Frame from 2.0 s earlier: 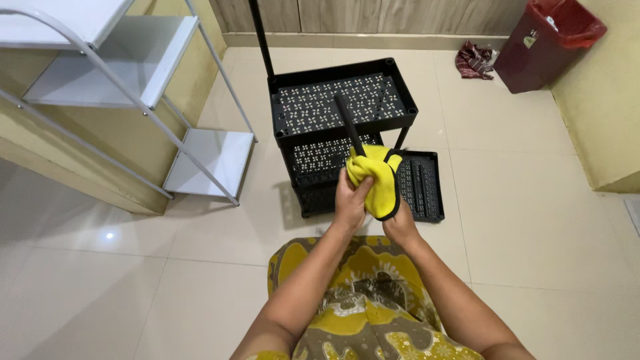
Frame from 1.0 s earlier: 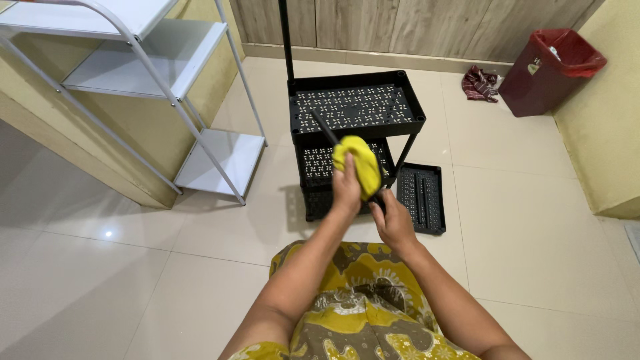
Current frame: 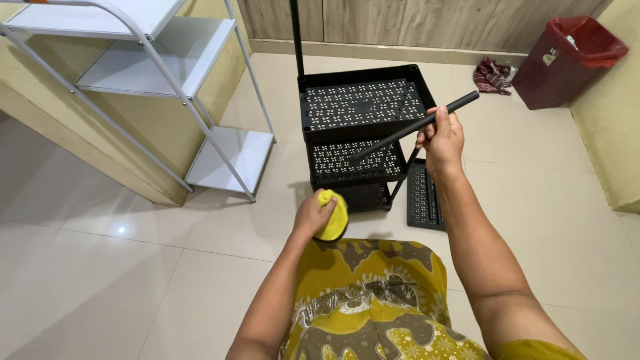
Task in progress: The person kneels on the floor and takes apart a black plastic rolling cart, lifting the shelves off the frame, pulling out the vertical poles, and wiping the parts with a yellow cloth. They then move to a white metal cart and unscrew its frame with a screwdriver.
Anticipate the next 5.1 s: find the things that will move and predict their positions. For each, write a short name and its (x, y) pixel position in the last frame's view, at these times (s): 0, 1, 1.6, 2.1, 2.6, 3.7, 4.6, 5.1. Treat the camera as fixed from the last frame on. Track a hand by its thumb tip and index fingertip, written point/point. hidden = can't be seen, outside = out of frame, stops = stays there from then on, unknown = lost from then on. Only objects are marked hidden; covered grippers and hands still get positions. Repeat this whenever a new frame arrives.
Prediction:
yellow cloth: (333, 215) (313, 155) (310, 154) (313, 157) (371, 197) (391, 211) (392, 211) (409, 187)
black pole: (414, 127) (326, 72) (304, 75) (305, 74) (299, 77) stops
black pole: (433, 198) (433, 198) (433, 198) (433, 198) (433, 198) (433, 198) (439, 194) (420, 170)
left hand: (336, 197)/(331, 197) (318, 135)/(308, 121) (316, 133)/(304, 122) (316, 136)/(305, 117) (367, 175)/(363, 161) (389, 199)/(384, 193) (387, 201)/(381, 197) (399, 184)/(410, 180)
right hand: (444, 106)/(430, 113) (325, 62)/(332, 64) (291, 69)/(300, 60) (303, 86)/(309, 67) (370, 190)/(371, 166) (428, 214)/(432, 214) (437, 207)/(438, 202) (419, 211)/(424, 197)

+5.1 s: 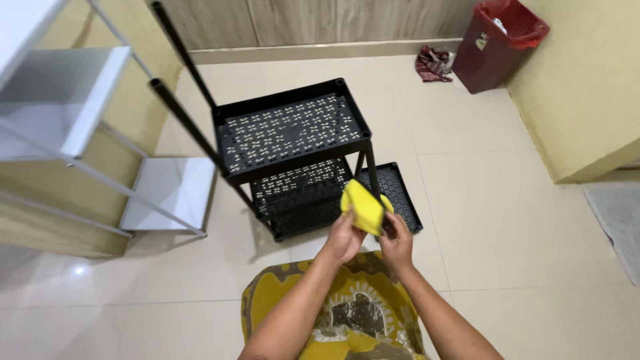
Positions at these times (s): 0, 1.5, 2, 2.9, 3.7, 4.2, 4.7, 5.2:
yellow cloth: (364, 207) (319, 232) (325, 240) (315, 222) (298, 207) (323, 185) (323, 183) (319, 182)
black plastic rolling cart: (295, 160) (295, 160) (295, 160) (308, 155) (296, 173) stops
black pole: (374, 185) (326, 204) (362, 202) (458, 150) (386, 116) (379, 116) (374, 114) (370, 115)
left hand: (353, 206)/(365, 198) (318, 234)/(314, 216) (323, 249)/(319, 223) (310, 220)/(314, 207) (299, 213)/(291, 198) (317, 187)/(317, 164) (317, 178)/(313, 160) (315, 178)/(310, 159)
right hand: (379, 229)/(382, 213) (340, 214)/(335, 200) (360, 189)/(365, 197) (481, 140)/(473, 137) (380, 106)/(385, 107) (370, 102)/(376, 102) (363, 96)/(368, 111) (358, 98)/(371, 121)

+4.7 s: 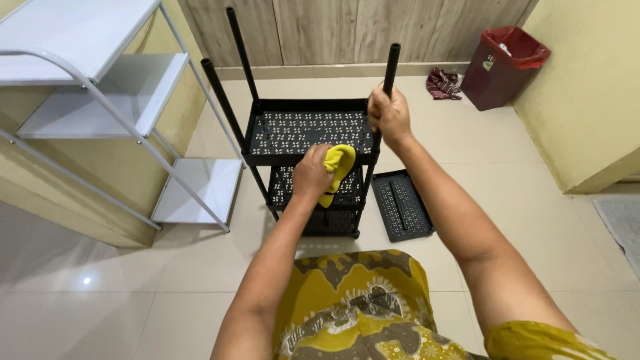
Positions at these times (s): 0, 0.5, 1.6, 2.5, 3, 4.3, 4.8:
yellow cloth: (338, 168) (334, 167) (301, 159) (283, 175) (356, 226) (357, 215) (387, 194)
black plastic rolling cart: (314, 162) (312, 159) (319, 154) (312, 149) stops
black pole: (385, 98) (383, 97) (248, 89) stops
black pole: (397, 205) (397, 205) (397, 205) (397, 205) (397, 205) (391, 181) (373, 169)
left hand: (333, 164)/(330, 147) (331, 164)/(327, 146) (300, 164)/(292, 134) (289, 173)/(268, 158) (357, 223)/(351, 211) (353, 207)/(345, 205) (384, 188)/(380, 182)
right hand: (376, 88)/(379, 101) (372, 88)/(381, 110) (365, 137)/(364, 129) (325, 176)/(318, 152) (383, 228)/(383, 222) (386, 214)/(388, 207) (385, 221)/(381, 224)

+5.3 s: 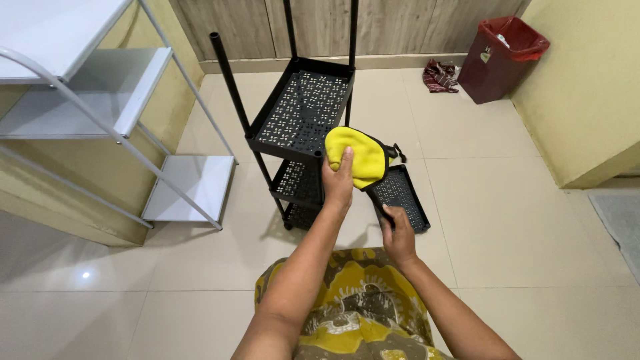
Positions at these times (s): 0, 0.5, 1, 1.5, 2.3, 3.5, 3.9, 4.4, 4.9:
yellow cloth: (357, 157) (355, 206) (349, 225) (336, 232) (309, 177) (295, 157) (261, 155) (249, 173) (302, 221)
black pole: (370, 190) (349, 184) (371, 190) (363, 179) (350, 104) (297, 110) (235, 97) stops
left hand: (350, 151)/(346, 144) (354, 201)/(346, 175) (348, 230)/(348, 189) (337, 226)/(338, 197) (315, 181)/(308, 146) (320, 164)/(290, 149) (273, 150)/(256, 133) (247, 154)/(231, 139) (292, 209)/(277, 204)
right hand: (384, 220)/(386, 208) (387, 200)/(386, 193) (379, 177)/(375, 180) (370, 164)/(365, 167) (362, 80)/(352, 84) (296, 123)/(294, 116) (341, 169)/(338, 147) (402, 218)/(402, 212) (415, 237)/(418, 234)

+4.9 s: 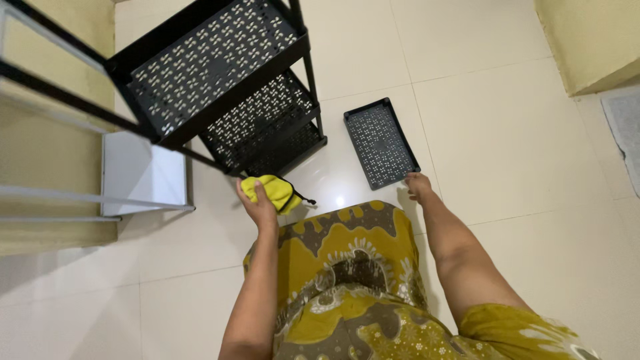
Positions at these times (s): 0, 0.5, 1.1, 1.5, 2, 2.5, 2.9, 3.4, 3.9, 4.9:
yellow cloth: (272, 192) (302, 171) (322, 174) (352, 197) (324, 224) (313, 211) (314, 195) (303, 206) (389, 136) (337, 179)
black perforated shelf tray: (381, 143) (380, 141) (387, 139) (384, 150) (337, 171) (342, 159) (332, 158) (336, 170) (329, 189) (300, 225)
left hand: (257, 182)/(239, 177) (292, 160)/(284, 153) (325, 172)/(313, 154) (345, 205)/(345, 192) (323, 217)/(312, 215) (290, 197)/(294, 175) (277, 212)/(277, 174) (266, 225)/(276, 174) (287, 236)/(273, 190) (326, 229)/(303, 214)
right hand: (402, 178)/(405, 173) (383, 175)/(389, 171) (416, 168)/(414, 162) (448, 161)/(441, 143) (405, 134)/(405, 119) (311, 220)/(299, 192) (310, 193)/(307, 176) (310, 226)/(296, 210) (405, 115)/(393, 91) (332, 160)/(334, 147)

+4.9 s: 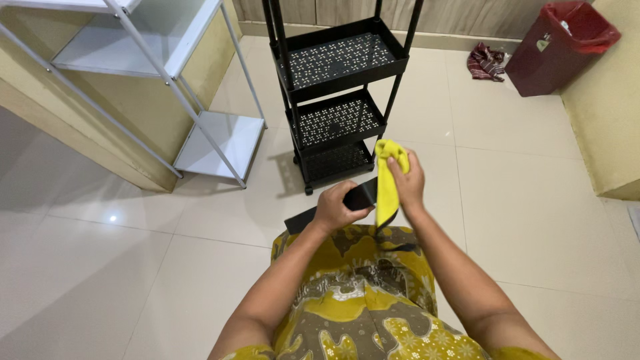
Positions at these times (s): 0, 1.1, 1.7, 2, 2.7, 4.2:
yellow cloth: (388, 178) (411, 163) (424, 153) (370, 168) (435, 152) (408, 177)
black perforated shelf tray: (350, 202) (377, 176) (367, 174) (375, 163) (362, 150) (341, 184)
left hand: (372, 209)/(358, 191) (356, 196)/(344, 170) (335, 202)/(319, 188) (338, 196)/(323, 182) (309, 174)/(304, 156) (329, 226)/(333, 209)
right hand: (390, 160)/(392, 153) (391, 141)/(386, 142) (433, 134)/(438, 127) (375, 159)/(384, 142) (451, 134)/(450, 126) (416, 160)/(418, 162)

